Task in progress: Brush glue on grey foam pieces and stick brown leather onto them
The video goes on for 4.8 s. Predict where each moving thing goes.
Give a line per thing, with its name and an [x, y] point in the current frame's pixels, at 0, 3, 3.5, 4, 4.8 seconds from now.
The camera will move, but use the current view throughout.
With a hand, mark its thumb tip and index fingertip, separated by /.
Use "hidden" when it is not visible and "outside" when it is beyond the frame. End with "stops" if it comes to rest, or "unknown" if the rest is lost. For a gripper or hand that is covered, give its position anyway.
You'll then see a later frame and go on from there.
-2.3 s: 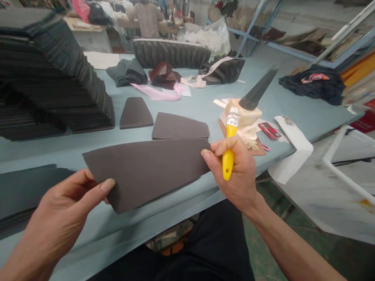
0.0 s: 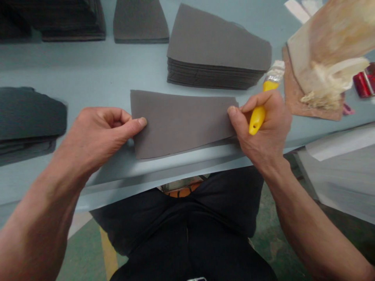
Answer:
yellow-handled glue brush: [269, 91] [262, 82] [264, 88] stops
right hand: [230, 110]/[245, 114] [232, 119]/[232, 120] [231, 122]/[228, 127] stops

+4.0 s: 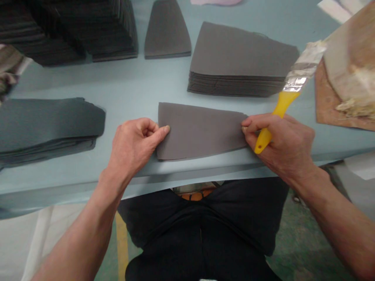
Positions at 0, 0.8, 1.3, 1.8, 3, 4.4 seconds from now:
yellow-handled glue brush: [288, 97] [289, 99] [288, 98] [288, 101] [283, 100] [300, 119]
tapered grey foam piece: [200, 131] [198, 131] [198, 130] [198, 132] [197, 131] [212, 128]
left hand: [168, 129]/[157, 141] [169, 131]/[159, 142] [167, 131]/[159, 139] [165, 132]/[157, 137] [166, 134]/[185, 124] unknown
right hand: [250, 130]/[246, 134] [248, 130]/[248, 134] [246, 130]/[250, 134] [242, 129]/[248, 134] [247, 126]/[247, 132] [263, 137]/[263, 141]

